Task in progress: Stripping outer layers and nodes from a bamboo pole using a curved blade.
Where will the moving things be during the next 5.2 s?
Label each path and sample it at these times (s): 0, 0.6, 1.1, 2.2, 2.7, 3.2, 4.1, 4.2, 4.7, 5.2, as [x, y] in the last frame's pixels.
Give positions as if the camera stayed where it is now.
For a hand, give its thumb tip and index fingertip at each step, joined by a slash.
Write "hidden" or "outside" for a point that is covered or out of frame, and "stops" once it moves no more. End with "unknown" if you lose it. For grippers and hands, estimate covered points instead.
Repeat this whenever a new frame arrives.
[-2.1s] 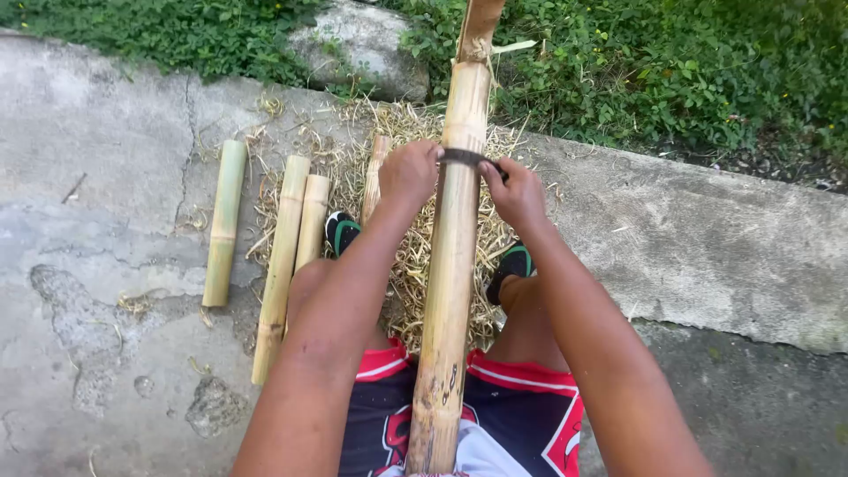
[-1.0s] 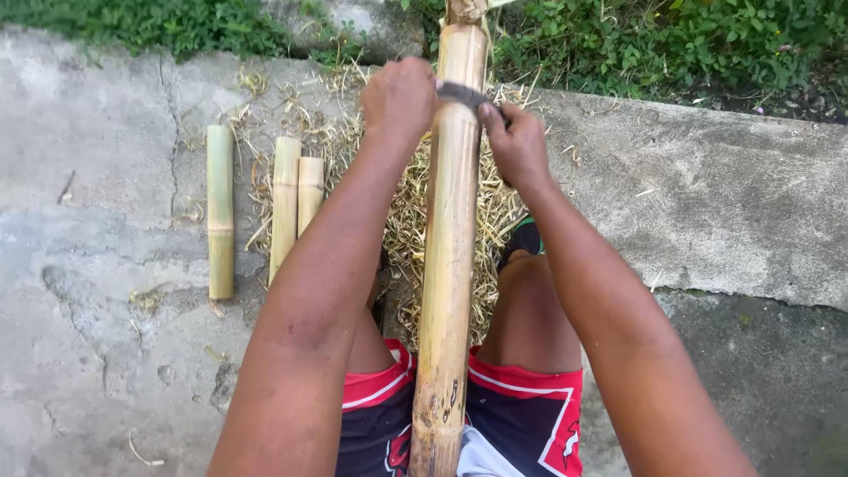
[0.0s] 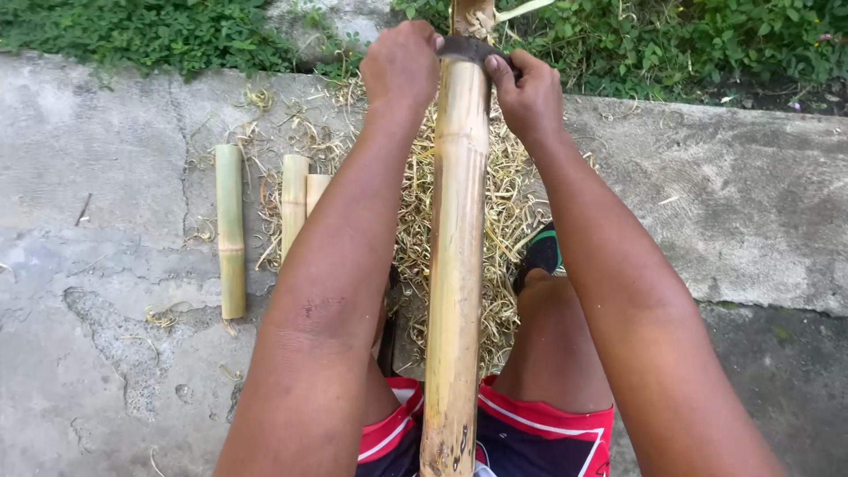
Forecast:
curved dark sickle blade: [466, 48] [471, 43] [468, 115] [462, 197] [460, 137] [462, 296] [460, 143] [465, 138] [461, 252] [452, 356]
left hand: [437, 32]/[431, 48] [442, 30]/[433, 35] [443, 102]/[428, 118] [435, 192]/[432, 208] [437, 124]/[426, 141] [418, 298]/[426, 297] [413, 144]/[416, 156] [416, 140]/[420, 152] [419, 252]/[414, 255] [404, 362]/[399, 366]
right hand: [492, 55]/[504, 82] [496, 54]/[505, 75] [492, 128]/[501, 149] [502, 204]/[499, 216] [491, 148]/[498, 162] [484, 298]/[508, 312] [477, 153]/[498, 163] [480, 149]/[502, 157] [477, 260]/[503, 267] [470, 362]/[487, 359]

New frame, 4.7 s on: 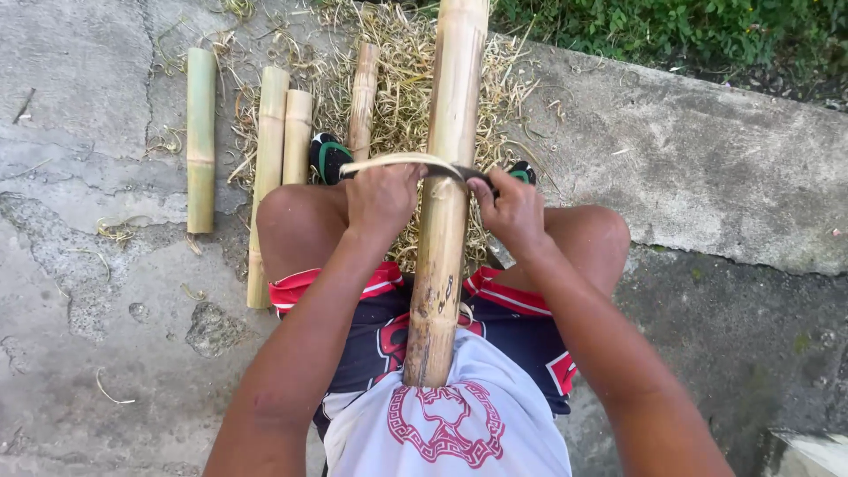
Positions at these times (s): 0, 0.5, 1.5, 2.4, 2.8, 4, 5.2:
curved dark sickle blade: [458, 172] [441, 268] [443, 242] [483, 62] [477, 21] [486, 79] [481, 91]
long, partly peeled bamboo pole: [447, 192] [447, 192] [447, 192] [447, 192] [452, 205] [461, 226] [455, 211]
left hand: [423, 166]/[416, 173] [398, 269]/[392, 275] [411, 236]/[408, 243] [461, 44]/[449, 52] [478, 130]/[414, 77] [455, 128]/[440, 89] [455, 76]/[446, 91]
right hand: [472, 180]/[492, 192] [457, 272]/[471, 275] [462, 246]/[483, 256] [497, 79]/[497, 96] [507, 42]/[507, 65] [519, 97]/[524, 123] [500, 90]/[514, 104]

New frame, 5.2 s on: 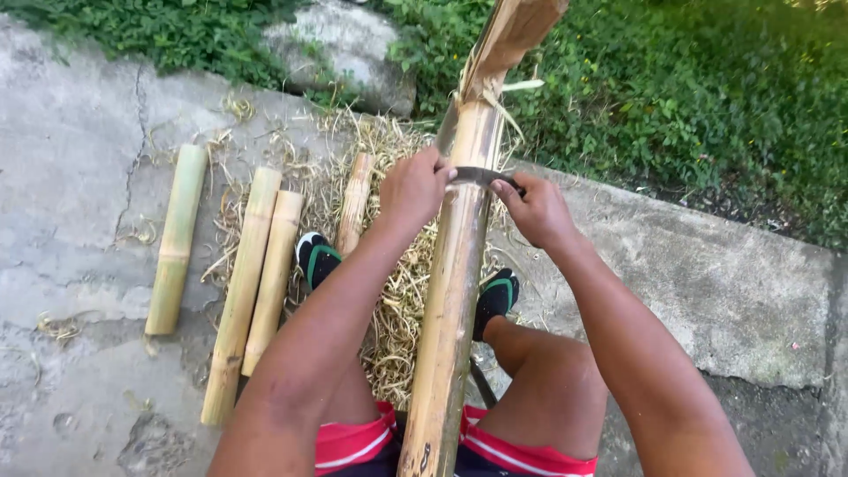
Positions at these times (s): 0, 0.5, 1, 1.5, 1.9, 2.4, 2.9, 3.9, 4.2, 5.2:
curved dark sickle blade: [478, 175] [484, 83] [470, 164] [480, 88] [468, 162] [498, 87] [483, 166] [494, 95] [500, 115] [495, 130]
left hand: [455, 159]/[444, 172] [459, 83]/[452, 92] [438, 158]/[429, 171] [454, 82]/[446, 94] [440, 154]/[425, 168] [476, 72]/[459, 80] [462, 145]/[442, 158] [483, 80]/[460, 77] [487, 99]/[469, 93] [475, 116]/[452, 120]
right hand: [498, 177]/[509, 189] [500, 95]/[526, 116] [491, 163]/[504, 177] [494, 95]/[518, 114] [488, 166]/[505, 187] [514, 99]/[527, 119] [503, 171]/[508, 194] [510, 112]/[514, 134] [511, 133]/[508, 155] [511, 141]/[520, 163]

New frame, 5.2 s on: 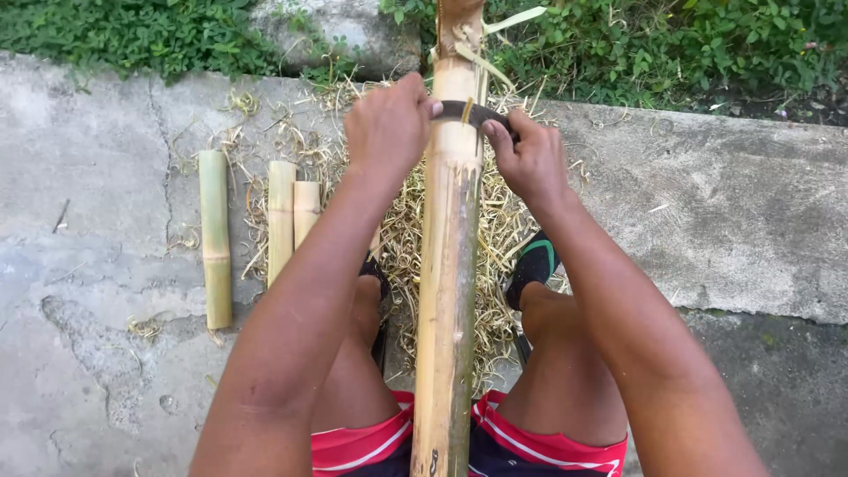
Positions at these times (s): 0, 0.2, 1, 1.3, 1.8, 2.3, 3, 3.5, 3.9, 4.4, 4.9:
curved dark sickle blade: [466, 113] [463, 150] [448, 374] [453, 178] [450, 140] [442, 244] [436, 269] [432, 192] [429, 243] [428, 376] [434, 232]
left hand: [439, 102]/[415, 112] [437, 141]/[414, 155] [415, 379]/[407, 384] [420, 176]/[409, 189] [421, 139]/[410, 149] [405, 245]/[399, 251] [404, 271]/[405, 273] [399, 193]/[407, 192] [394, 247]/[401, 238] [393, 379]/[404, 369] [407, 229]/[415, 231]
right hand: [487, 122]/[505, 142] [487, 159]/[500, 179] [475, 372]/[496, 372] [474, 182]/[498, 196] [470, 148]/[497, 156] [456, 250]/[486, 259] [454, 277]/[483, 282] [442, 201]/[475, 207] [444, 257]/[477, 261] [440, 392]/[471, 398] [448, 246]/[481, 257]

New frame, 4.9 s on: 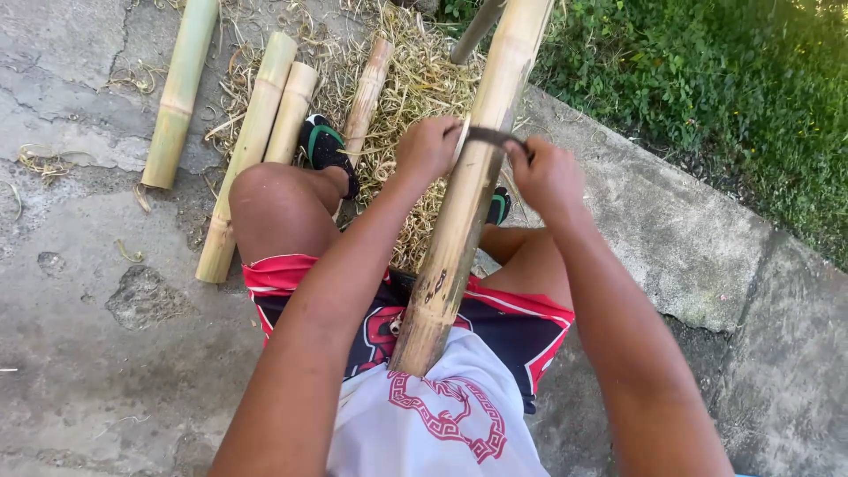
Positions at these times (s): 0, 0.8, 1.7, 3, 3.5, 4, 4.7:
curved dark sickle blade: [489, 135] [467, 228] [515, 91] [514, 142] [535, 85] [528, 138] [489, 248]
left hand: [461, 128]/[463, 133] [432, 221]/[428, 226] [495, 73]/[481, 78] [501, 128]/[485, 137] [524, 60]/[505, 75] [514, 118]/[496, 130] [477, 240]/[469, 241]
right hand: [505, 146]/[522, 167] [480, 239]/[501, 255] [532, 104]/[541, 118] [530, 156]/[528, 171] [549, 103]/[545, 123] [536, 154]/[536, 173] [506, 259]/[512, 270]

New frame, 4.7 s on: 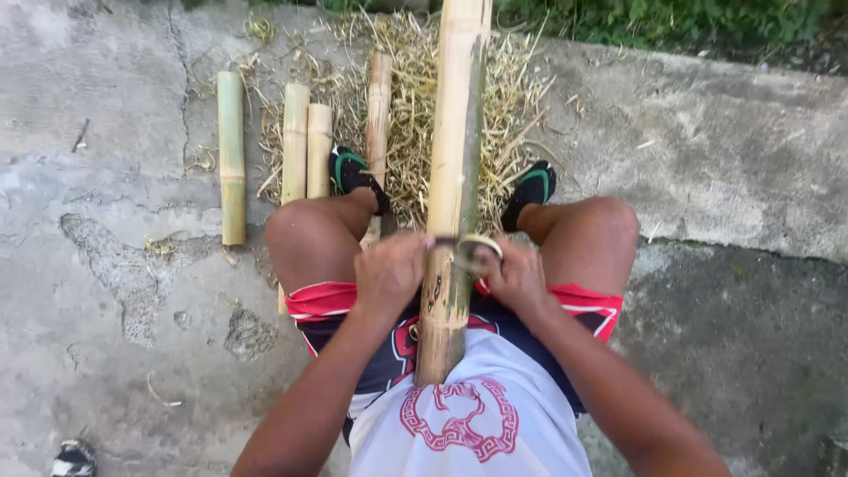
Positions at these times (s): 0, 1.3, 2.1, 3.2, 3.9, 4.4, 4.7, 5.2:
curved dark sickle blade: [453, 242] [446, 278] [445, 285] [513, 197] [472, 10] outside [472, 31] [479, 67]
left hand: [426, 240]/[425, 242] [413, 280]/[417, 284] [414, 283]/[410, 291] [471, 264]/[459, 236] outside/[443, 11] outside [443, 21]/[439, 42] [447, 66]/[437, 84]
right hand: [480, 249]/[495, 257] [477, 281]/[478, 278] [472, 287]/[493, 293] [550, 236]/[540, 251] [490, 15]/[504, 40] outside [488, 41]/[507, 60] [498, 77]/[517, 95]

